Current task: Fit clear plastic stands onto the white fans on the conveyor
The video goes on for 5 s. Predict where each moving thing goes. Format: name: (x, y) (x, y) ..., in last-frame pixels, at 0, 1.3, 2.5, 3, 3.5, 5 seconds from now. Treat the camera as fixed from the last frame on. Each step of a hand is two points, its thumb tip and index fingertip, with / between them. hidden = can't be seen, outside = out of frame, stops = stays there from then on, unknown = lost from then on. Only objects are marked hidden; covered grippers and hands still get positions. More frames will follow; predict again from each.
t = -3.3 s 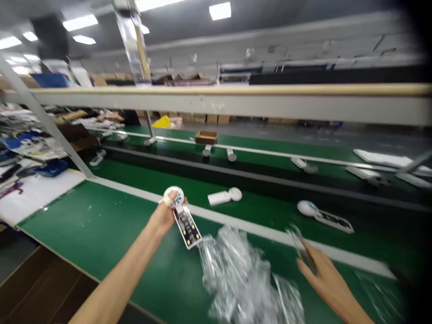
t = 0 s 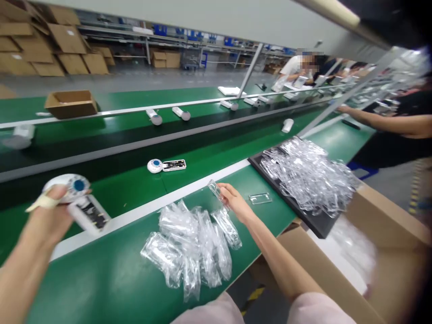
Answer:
white handheld fan: (78, 203) outside hidden hidden hidden hidden
white handheld fan: hidden outside (66, 277) hidden hidden hidden
white handheld fan: (166, 166) (166, 166) (166, 166) (166, 166) hidden (124, 267)
clear plastic stand: (90, 215) outside hidden hidden hidden hidden
clear plastic stand: (216, 191) outside (40, 287) hidden hidden hidden
clear plastic stand: hidden hidden (223, 195) (223, 195) (225, 190) (151, 256)
left hand: (75, 184)/(75, 182) outside (91, 251)/(89, 242) unknown
right hand: (220, 188)/(216, 186) (92, 270)/(69, 249) (130, 206)/(117, 232) (216, 187)/(217, 182) (227, 189)/(225, 187) (169, 207)/(158, 228)

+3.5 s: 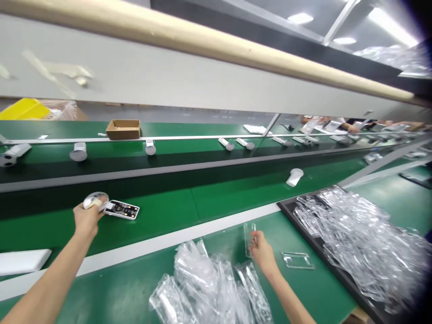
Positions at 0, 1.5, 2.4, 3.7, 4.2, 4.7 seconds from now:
clear plastic stand: (250, 239) (179, 321) hidden hidden hidden hidden
bunch of clear plastic bags: (192, 279) (192, 279) (186, 300) outside outside outside
right hand: (251, 237)/(249, 234) (192, 251)/(177, 275) (179, 259)/(181, 244) (188, 309)/(186, 306) (189, 313)/(188, 304) (157, 319)/(155, 312)

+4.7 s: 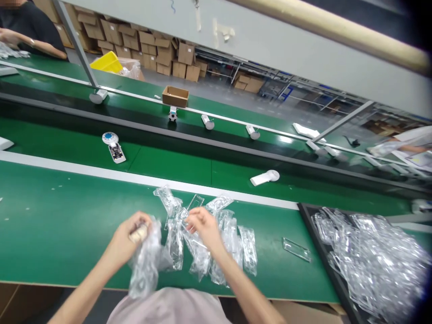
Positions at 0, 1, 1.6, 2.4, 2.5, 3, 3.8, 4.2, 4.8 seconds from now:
bunch of clear plastic bags: (147, 261) (163, 217) (153, 246) (162, 266) (165, 264) (173, 259) (174, 274) (189, 267) (184, 269)
left hand: (152, 224)/(151, 223) (162, 195)/(165, 193) (169, 212)/(171, 213) (171, 238)/(176, 222) (175, 237)/(180, 220) (173, 232)/(176, 233) (186, 248)/(185, 246) (194, 234)/(193, 234) (189, 241)/(187, 241)
right hand: (189, 216)/(187, 214) (230, 207)/(224, 210) (195, 200)/(194, 200) (203, 219)/(197, 212) (199, 219)/(194, 211) (202, 218)/(198, 219) (188, 245)/(190, 244) (229, 221)/(237, 209) (252, 224)/(248, 227)

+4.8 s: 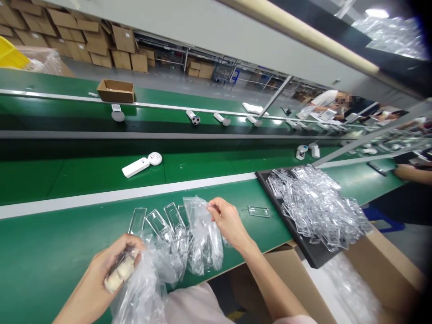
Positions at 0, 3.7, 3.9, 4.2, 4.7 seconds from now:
white handheld fan: (143, 165) hidden (26, 164) outside (97, 227)
clear plastic stand: (137, 221) (92, 196) (83, 188) (39, 231) (124, 228)
right hand: (211, 209)/(209, 213) (110, 209)/(114, 189) (105, 200)/(114, 181) (93, 220)/(104, 196) (138, 227)/(147, 200)

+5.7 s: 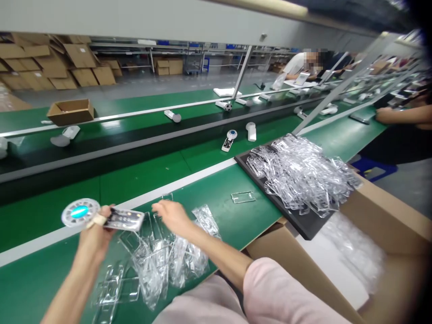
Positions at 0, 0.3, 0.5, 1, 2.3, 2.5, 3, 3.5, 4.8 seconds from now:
white handheld fan: (101, 215) (69, 201) (78, 198) stops
clear plastic stand: (124, 220) (84, 202) stops
small clear plastic bag: (207, 222) (207, 222) (208, 227) (209, 216) (200, 235) (200, 224) (180, 309) hidden hidden
crumpled clear plastic bags: (187, 257) (187, 257) (187, 257) (188, 245) (180, 249) (166, 222) outside (152, 276) outside
small clear plastic bag: hidden hidden hidden hidden hidden (180, 267) (180, 267) (183, 258) (226, 204)
left hand: (110, 207)/(109, 207) (85, 191)/(69, 200) (171, 219)/(165, 215) (189, 219)/(188, 224) (171, 205)/(176, 205) (156, 208)/(154, 212) (169, 293)/(166, 292) (148, 254)/(153, 239) (114, 273)/(116, 274)
right hand: (157, 205)/(155, 213) (203, 218)/(195, 206) (201, 211)/(198, 212) (214, 199)/(208, 200) (189, 197)/(185, 204) (200, 192)/(196, 197) (167, 264)/(161, 270) (183, 236)/(186, 226) (233, 195)/(234, 197)

